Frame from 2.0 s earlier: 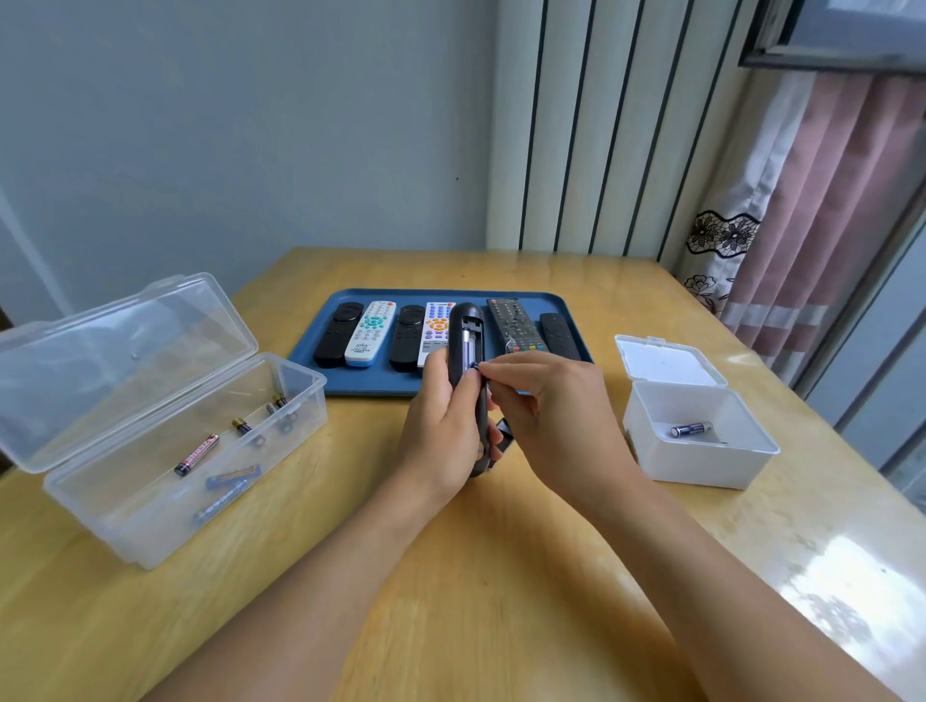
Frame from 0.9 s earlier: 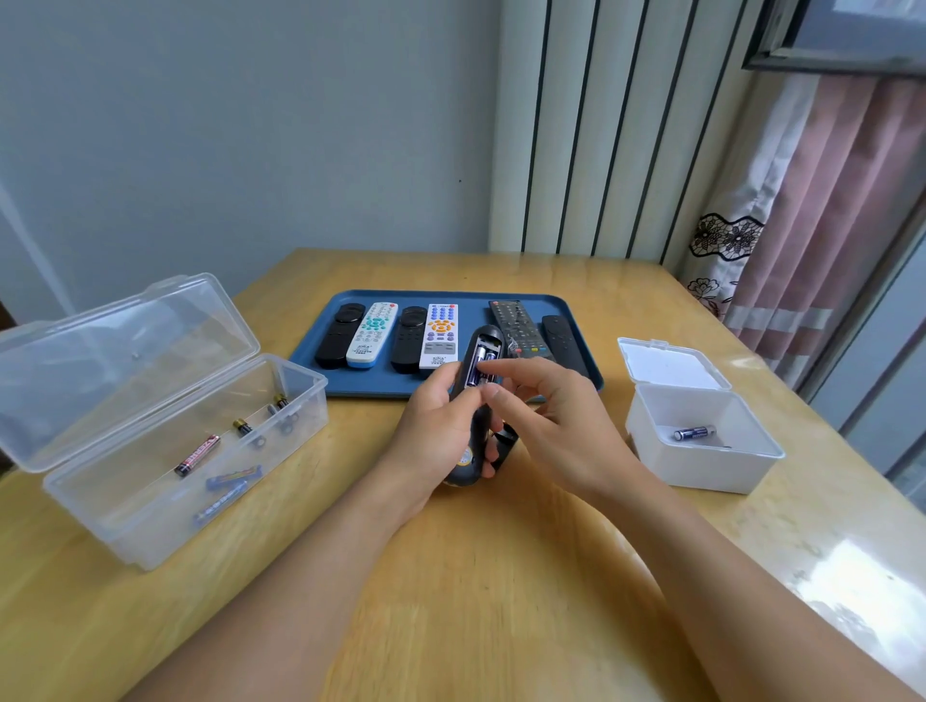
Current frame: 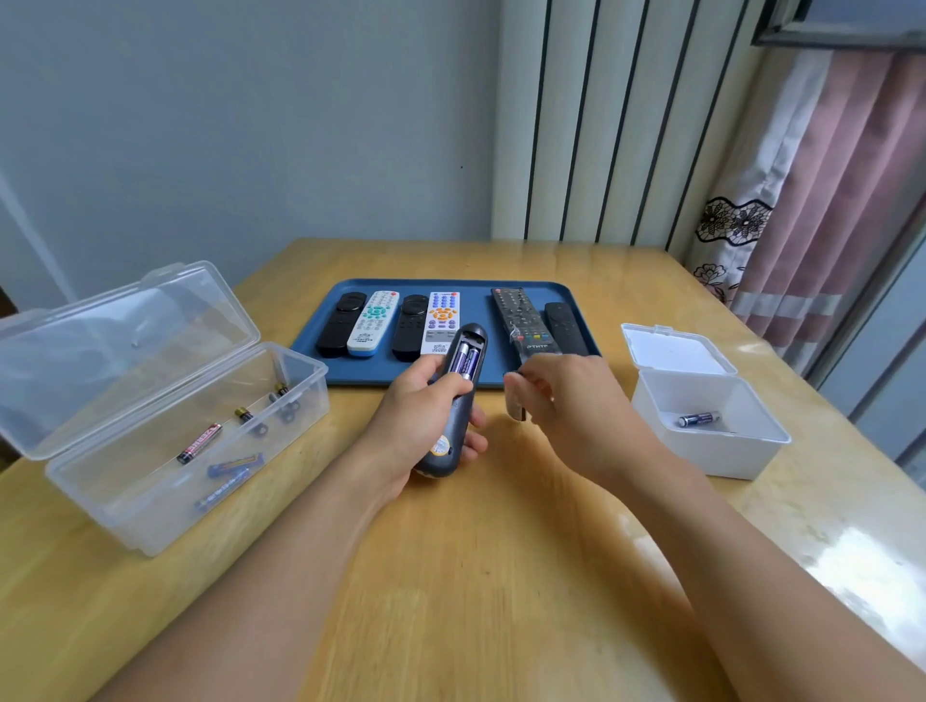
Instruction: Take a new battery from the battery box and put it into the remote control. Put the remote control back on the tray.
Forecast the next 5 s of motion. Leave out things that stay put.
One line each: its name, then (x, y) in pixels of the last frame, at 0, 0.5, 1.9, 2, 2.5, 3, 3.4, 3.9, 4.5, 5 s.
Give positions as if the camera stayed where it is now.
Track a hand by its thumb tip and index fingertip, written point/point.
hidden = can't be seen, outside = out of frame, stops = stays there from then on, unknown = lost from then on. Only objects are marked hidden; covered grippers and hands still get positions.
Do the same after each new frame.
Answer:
rounded remote with grey face and black back: (454, 401) (470, 380) (468, 358) (473, 360) (490, 393) (492, 398) (491, 396) (499, 347) (474, 316) (476, 316)
small battery cover with white label: (517, 404) (511, 351) (488, 338) (493, 338) (514, 337) (520, 343) (517, 340) hidden hidden hidden
left hand: (465, 380)/(474, 375) (481, 377)/(483, 369) (475, 353)/(481, 365) (482, 356)/(487, 362) (503, 366)/(510, 373) (508, 367)/(517, 373) (505, 371)/(515, 368) (505, 368)/(489, 341) (435, 364)/(427, 337) (382, 380)/(386, 337)
right hand: (514, 376)/(535, 414) (537, 356)/(514, 360) (489, 366)/(463, 377) (492, 363)/(464, 383) (499, 351)/(490, 412) (509, 356)/(496, 411) (506, 354)/(517, 417) (539, 329)/(539, 313) (476, 359)/(486, 354) (417, 348)/(448, 327)

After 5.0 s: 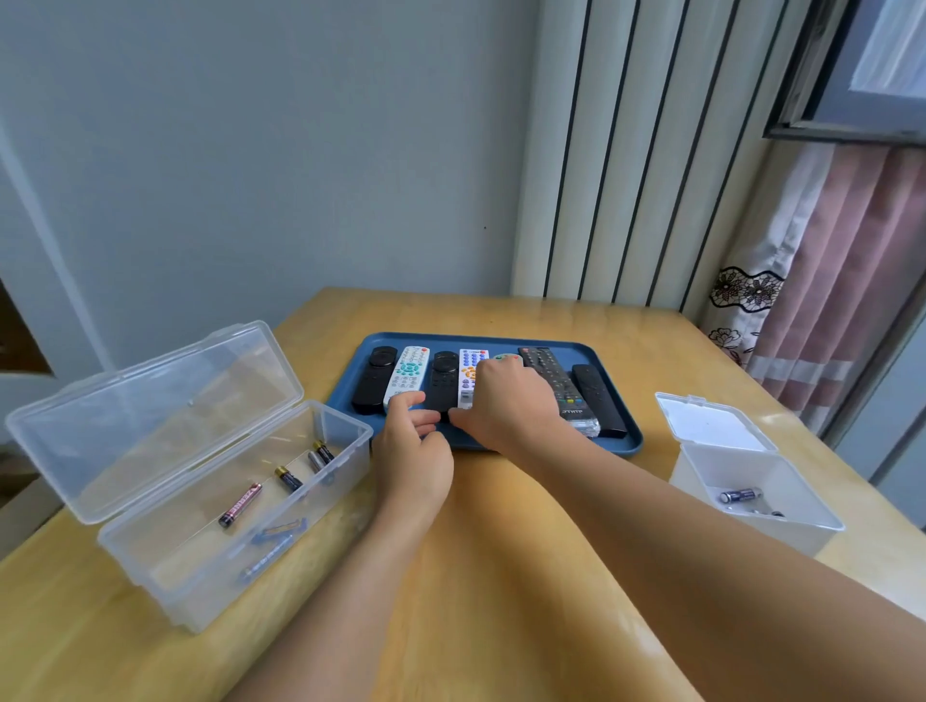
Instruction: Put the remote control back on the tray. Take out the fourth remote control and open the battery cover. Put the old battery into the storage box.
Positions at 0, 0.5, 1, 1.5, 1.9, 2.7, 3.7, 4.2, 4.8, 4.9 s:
long remote with white face and dark back: (470, 376) (462, 366) (533, 400) (535, 509) (523, 508) (519, 506) (504, 494) (527, 505) (503, 488) (496, 492)
dark grey battery cover: hidden hidden hidden (573, 429) (561, 433) (565, 429) (578, 507) stops
purple battery: hidden hidden hidden hidden hidden hidden (683, 521) (636, 471) (579, 411) (591, 440)
purple battery: hidden hidden hidden hidden hidden hidden (523, 422) (552, 431) (512, 418) (508, 421)
left hand: (419, 442)/(424, 397) (430, 422)/(427, 393) (468, 382)/(506, 396) (559, 459)/(576, 462) (550, 455)/(561, 465) (554, 448)/(558, 458) (526, 437)/(535, 446) (555, 446)/(564, 455) (506, 411)/(533, 447) (494, 409)/(531, 450)
right hand: (454, 410)/(486, 390) (450, 398)/(479, 386) (603, 360)/(608, 388) (545, 434)/(548, 410) (545, 436)/(548, 408) (561, 420)/(565, 411) (662, 404)/(642, 396) (680, 543)/(660, 491) (588, 419)/(557, 392) (574, 412)/(551, 394)

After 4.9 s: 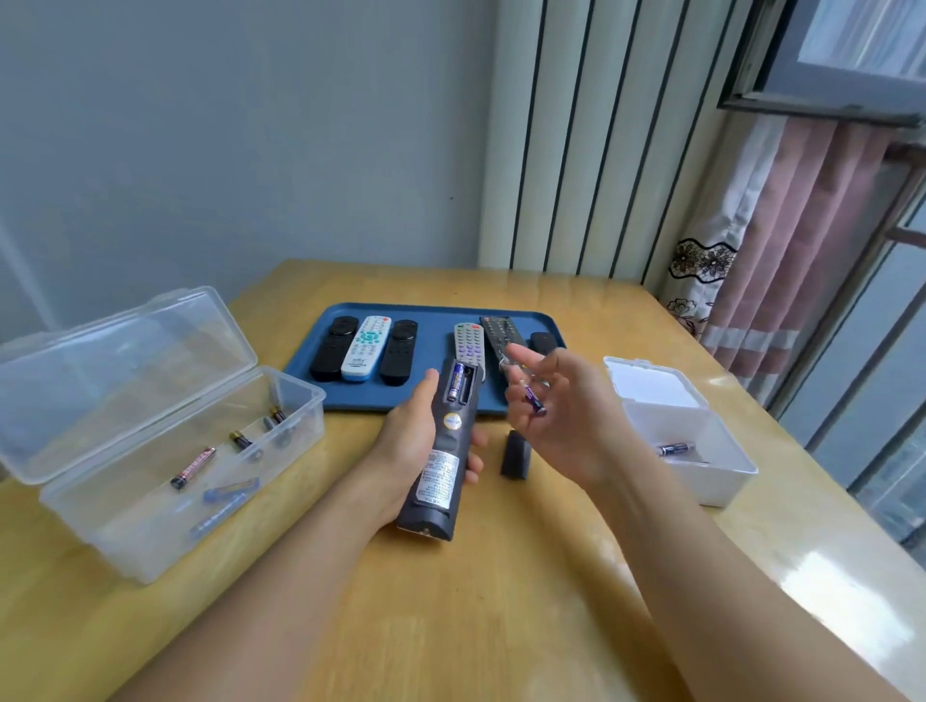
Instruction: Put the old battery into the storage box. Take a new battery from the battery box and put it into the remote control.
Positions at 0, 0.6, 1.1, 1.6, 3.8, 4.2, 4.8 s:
long remote with white face and dark back: (444, 449) (450, 458) (447, 468) (439, 467) hidden (453, 443) (512, 462)
purple battery: (532, 398) hidden hidden hidden hidden (149, 520) (149, 520)
purple battery: (457, 382) (476, 388) (477, 392) (470, 392) (246, 430) stops
left hand: (442, 371)/(479, 409) (457, 371)/(488, 422) (450, 414)/(464, 428) (450, 409)/(460, 424) unknown
right hand: (516, 372)/(498, 355) (469, 400)/(481, 388) (464, 406)/(492, 407) (465, 404)/(475, 401) (244, 285)/(255, 357) (582, 347)/(582, 363) (703, 444)/(674, 445)

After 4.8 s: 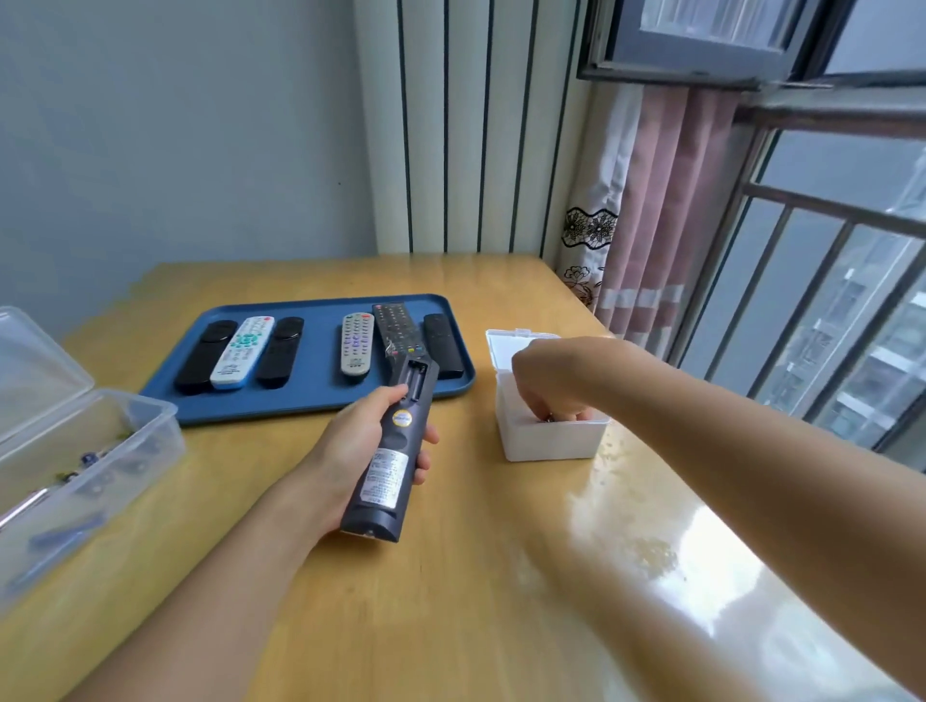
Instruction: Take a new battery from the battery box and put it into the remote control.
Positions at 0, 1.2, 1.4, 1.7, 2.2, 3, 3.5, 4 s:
long remote with white face and dark back: (394, 449) (400, 444) (363, 440) (340, 457) (347, 469) (333, 454) stops
purple battery: hidden (483, 370) (398, 372) (346, 377) (355, 389) (333, 374) (327, 373) (335, 374)
purple battery: hidden (499, 378) (415, 385) (382, 394) (387, 389) (393, 383) (340, 386) (349, 384)
left hand: (410, 387)/(429, 416) (405, 374)/(437, 403) (360, 370)/(400, 397) (331, 390)/(376, 416) (358, 395)/(371, 414) (337, 381)/(354, 395) (330, 388)/(350, 393) (340, 391)/(355, 391)
right hand: (576, 403)/(553, 407) (482, 349)/(490, 345) (401, 351)/(417, 351) (344, 348)/(362, 356) (351, 369)/(356, 361) (391, 381)/(370, 367) (355, 391)/(357, 406) (373, 401)/(352, 398)

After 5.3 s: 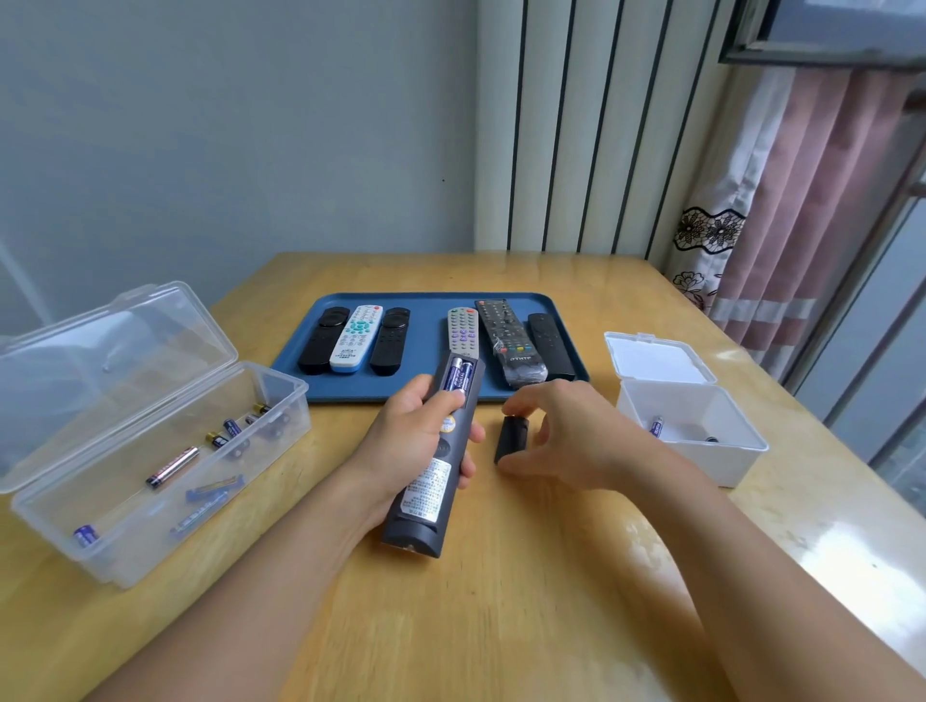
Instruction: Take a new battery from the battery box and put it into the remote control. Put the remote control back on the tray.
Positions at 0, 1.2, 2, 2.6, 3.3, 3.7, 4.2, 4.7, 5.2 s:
long remote with white face and dark back: (437, 453) (440, 454) (462, 470) (459, 472) (454, 449) (445, 453) (434, 272) (413, 333) (418, 345)
dark grey battery cover: (512, 439) (488, 456) (522, 387) (502, 402) (484, 367) (468, 374) hidden hidden hidden
purple battery: (453, 375) (459, 384) (496, 416) hidden hidden hidden hidden hidden hidden
purple battery: (464, 376) (470, 387) (505, 423) hidden hidden hidden hidden hidden hidden
left hand: (463, 393)/(470, 395) (446, 383)/(478, 411) (491, 404)/(510, 437) (493, 413)/(509, 427) (486, 387)/(502, 394) (484, 393)/(492, 399) (369, 315)/(365, 293) (368, 366)/(371, 350) (374, 383)/(378, 362)
right hand: (497, 463)/(501, 404) (500, 451)/(496, 444) (541, 371)/(520, 345) (512, 390)/(508, 363) (484, 371)/(500, 343) (474, 375)/(483, 345) (461, 293)/(454, 252) (425, 369)/(417, 350) (370, 373)/(381, 294)

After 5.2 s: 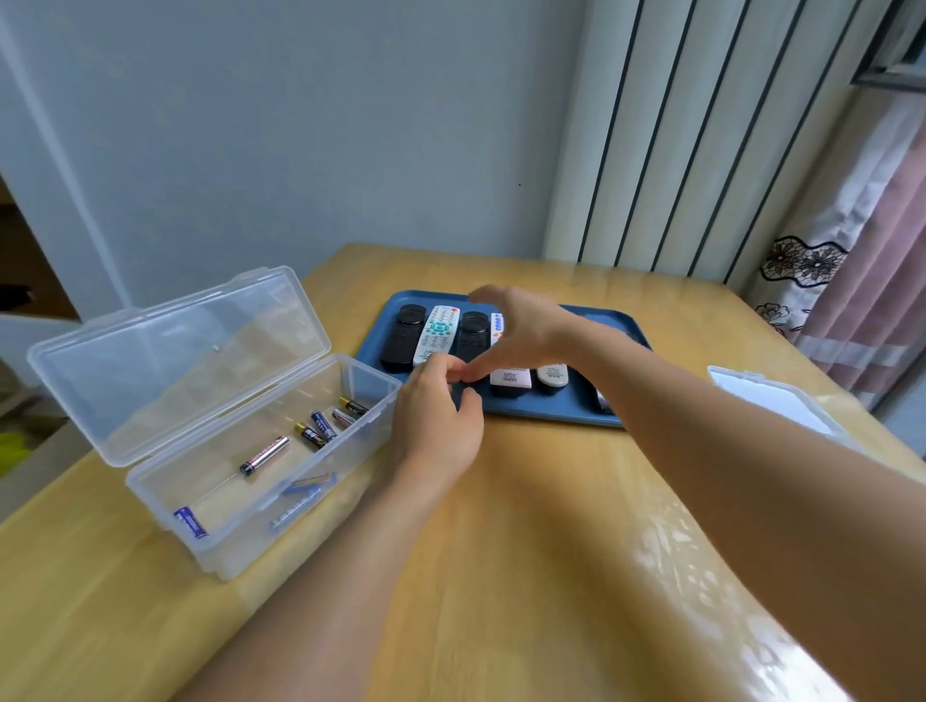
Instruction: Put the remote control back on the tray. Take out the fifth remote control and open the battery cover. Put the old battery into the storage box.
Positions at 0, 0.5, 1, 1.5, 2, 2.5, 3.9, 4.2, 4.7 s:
slim black remote: (472, 339) (472, 339) (468, 338) (633, 383) (605, 450) (596, 440) (587, 465) (593, 443) (574, 411)
left hand: (464, 389)/(468, 367) (465, 396)/(456, 360) (469, 398)/(461, 363) (611, 422)/(608, 378) (605, 438)/(632, 440) (595, 431)/(612, 435) (609, 427)/(615, 441) (605, 432)/(591, 451) (588, 413)/(572, 430)
right hand: (461, 378)/(471, 297) (468, 390)/(463, 301) (463, 374)/(464, 300) (706, 333)/(530, 390) (642, 377)/(624, 380) (616, 391)/(615, 376) (627, 393)/(615, 381) (620, 396)/(609, 387) (600, 372)/(605, 380)

